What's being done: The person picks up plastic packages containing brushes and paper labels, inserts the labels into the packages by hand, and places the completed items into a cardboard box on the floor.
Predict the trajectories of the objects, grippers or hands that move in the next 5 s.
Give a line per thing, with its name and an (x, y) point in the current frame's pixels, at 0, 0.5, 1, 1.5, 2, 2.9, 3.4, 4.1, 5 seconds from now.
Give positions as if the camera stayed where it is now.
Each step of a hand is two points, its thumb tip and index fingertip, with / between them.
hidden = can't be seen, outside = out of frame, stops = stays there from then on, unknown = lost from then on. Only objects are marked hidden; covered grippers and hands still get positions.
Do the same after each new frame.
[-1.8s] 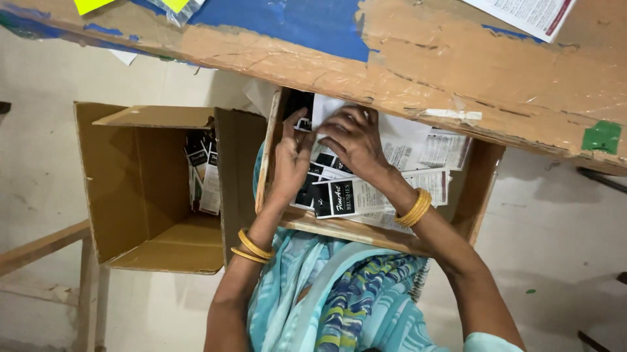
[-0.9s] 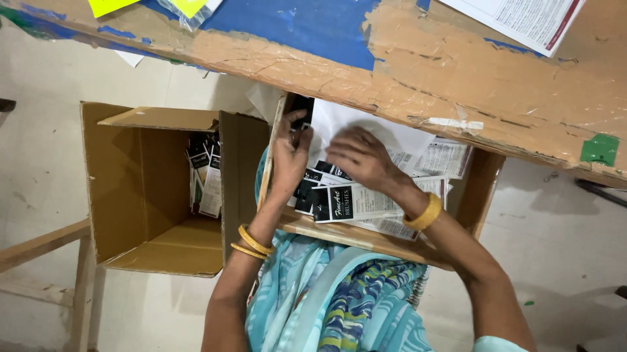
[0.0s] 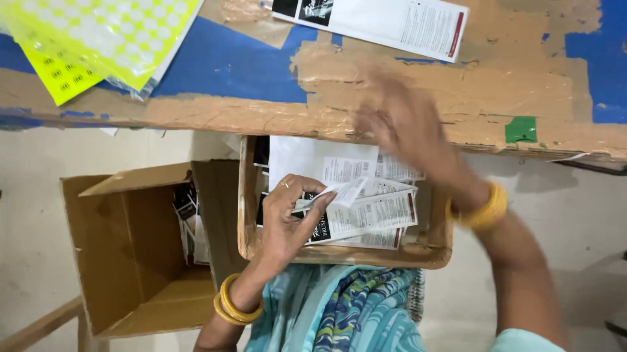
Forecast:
white FineArt brush pouch: (370, 18) (369, 83) (363, 88) (363, 88) (363, 88) (360, 89) (358, 88) (355, 92) (351, 96)
small white printed label: (338, 194) (352, 126) (360, 116) (363, 113) (368, 101) (358, 91) (352, 89) (354, 93) (348, 93)
left hand: (330, 197)/(323, 193) (326, 148)/(322, 135) (329, 130)/(326, 118) (338, 126)/(336, 115) (336, 118)/(336, 107) (330, 95)/(306, 73) (326, 90)/(301, 70) (325, 93)/(300, 74) (322, 114)/(320, 94)
right hand: (353, 116)/(362, 72) (392, 96)/(382, 62) (410, 108)/(413, 101) (394, 119)/(404, 103) (396, 109)/(404, 103) (389, 93)/(395, 90) (385, 89)/(392, 86) (385, 94)/(392, 92) (301, 139)/(321, 63)

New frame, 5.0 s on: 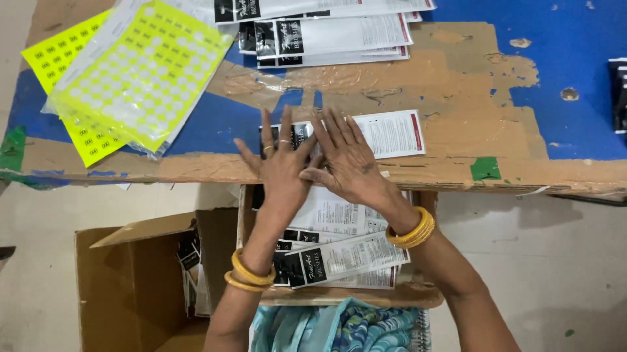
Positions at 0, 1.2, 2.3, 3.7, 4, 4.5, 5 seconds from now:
white FineArt brush pouch: (343, 139) (348, 246) stops
white FineArt brush pouch: hidden hidden hidden hidden (324, 49) (332, 76) (338, 118)
small white printed label: (341, 137) (347, 245) stops
small white printed label: hidden (339, 200) (330, 207) (430, 223) (424, 213) (412, 210) (384, 200)
white label backing sheet: (328, 209) (291, 200) (289, 204) (314, 204) stops
pile of unlabelled brush pouches: (328, 35) (328, 35) (328, 35) (328, 35) (314, 13) (306, 39) (321, 69)
left hand: (320, 155)/(317, 139) (340, 186)/(336, 169) (331, 190)/(325, 188) (346, 104)/(355, 75) (325, 42)/(312, 14) (311, 81)/(317, 64) (317, 142)/(328, 113)
right hand: (302, 177)/(316, 115) (344, 211)/(351, 193) (333, 207)/(332, 198) (466, 214)/(475, 216) (460, 208)/(468, 207) (446, 203)/(454, 202) (419, 186)/(428, 184)

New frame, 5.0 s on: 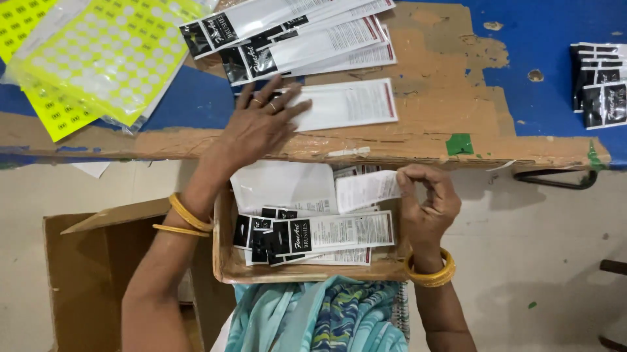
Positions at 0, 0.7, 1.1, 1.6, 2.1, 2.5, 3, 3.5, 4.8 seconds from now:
white FineArt brush pouch: (321, 107) (315, 124) (315, 124) (312, 109) (316, 104) (314, 105) (313, 107) (315, 106) (318, 239)
small white printed label: (368, 190) (338, 177) (337, 161) (316, 109) (317, 104) (314, 106) (314, 107) (316, 106) (314, 238)
left hand: (301, 133)/(312, 103) (306, 189)/(298, 179) (310, 173)/(303, 163) (289, 127)/(250, 96) (291, 121)/(249, 93) (291, 119)/(250, 92) (290, 120)/(255, 91) (293, 120)/(257, 90) (254, 225)/(243, 207)
right hand: (402, 175)/(412, 173) (368, 178)/(388, 155) (368, 162)/(374, 156) (344, 113)/(350, 113) (343, 110)/(348, 110) (342, 111)/(348, 112) (341, 112)/(348, 112) (342, 112)/(351, 111) (338, 257)/(318, 217)

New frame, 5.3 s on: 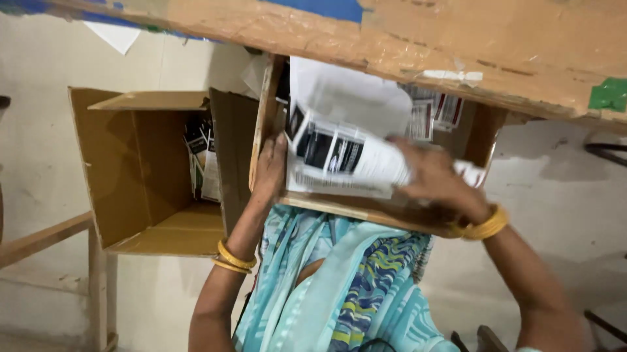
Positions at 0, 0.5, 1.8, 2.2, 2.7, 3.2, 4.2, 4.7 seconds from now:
white FineArt brush pouch: (367, 159) (368, 112) (390, 120) stops
white FineArt brush pouch: hidden hidden hidden hidden outside outside (460, 23) (464, 12)
small white printed label: (382, 162) (365, 114) (391, 118) stops
small white printed label: hidden hidden (331, 160) (341, 159) (362, 131) (364, 123) (424, 76) outside
white label backing sheet: (338, 182) (345, 168) (338, 191) (317, 181) (344, 194) stops
bunch of labelled brush pouches: (367, 156) (368, 114) (372, 137) stops
left hand: (283, 139)/(283, 133) (305, 180)/(280, 150) (306, 199)/(312, 185) (319, 197)/(316, 169) (329, 149)/(339, 136) (328, 138)/(338, 126) (390, 90)/(383, 70) (421, 4)/outside
right hand: (395, 186)/(389, 139) (358, 144)/(342, 105) (348, 155)/(342, 155) (356, 163)/(359, 158) outside outside (484, 76)/(497, 11) (500, 17)/(514, 8)

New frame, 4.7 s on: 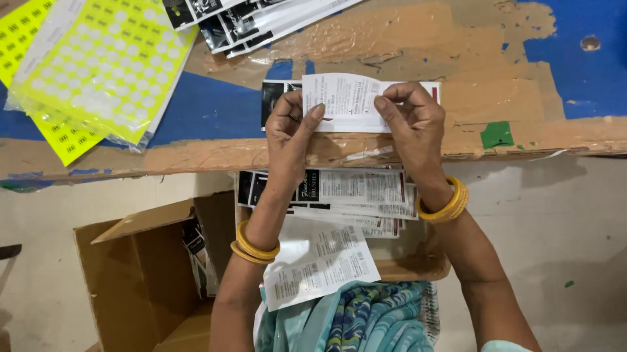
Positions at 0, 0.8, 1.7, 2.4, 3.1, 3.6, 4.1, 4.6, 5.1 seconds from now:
white FineArt brush pouch: (351, 107) (343, 99) (346, 99) (348, 99) (342, 104) (345, 185) (352, 189) stops
small white printed label: (343, 98) (344, 98) (345, 99) (348, 98) (336, 102) (364, 189) (353, 189) stops
small white printed label: hidden hidden hidden hidden hidden hidden (277, 275) (297, 276) (311, 275)
white label backing sheet: (318, 260) (318, 260) (318, 260) (318, 260) (318, 260) (300, 248) (288, 247) (298, 242) (308, 241)
left hand: (318, 109)/(316, 101) (312, 107)/(291, 81) (312, 105)/(288, 81) (315, 105)/(288, 80) (276, 142)/(267, 116) (270, 297)/(276, 300) (270, 293)/(287, 291) (282, 277)/(297, 272) (299, 281)/(296, 284)
right hand: (378, 103)/(387, 95) (374, 98)/(380, 97) (372, 100)/(380, 100) (372, 101)/(382, 99) (319, 152)/(344, 81) (379, 219)/(368, 198) (281, 293)/(274, 282) (298, 290)/(297, 273) (316, 278)/(316, 277)

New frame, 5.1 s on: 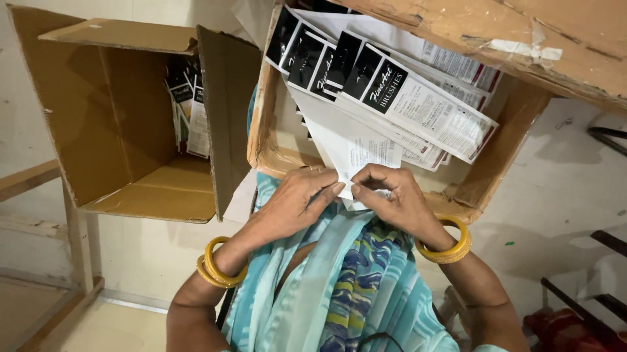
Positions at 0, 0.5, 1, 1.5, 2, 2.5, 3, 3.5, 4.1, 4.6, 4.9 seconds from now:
small white printed label: (351, 186) (366, 162) (382, 111) (380, 107) (375, 97) (441, 43) (506, 21) outside outside outside outside
white label backing sheet: (353, 147) (342, 154) (354, 159) stops
left hand: (340, 188)/(332, 190) (292, 196)/(305, 198) (366, 147)/(375, 115) (354, 115)/(359, 106) (346, 105)/(352, 92) (406, 52)/(404, 38) (458, 32)/(465, 19) outside outside outside outside
right hand: (353, 191)/(353, 189) (395, 157)/(388, 159) (381, 158)/(394, 132) outside outside (552, 30)/outside (561, 35)/(588, 11) outside outside outside outside

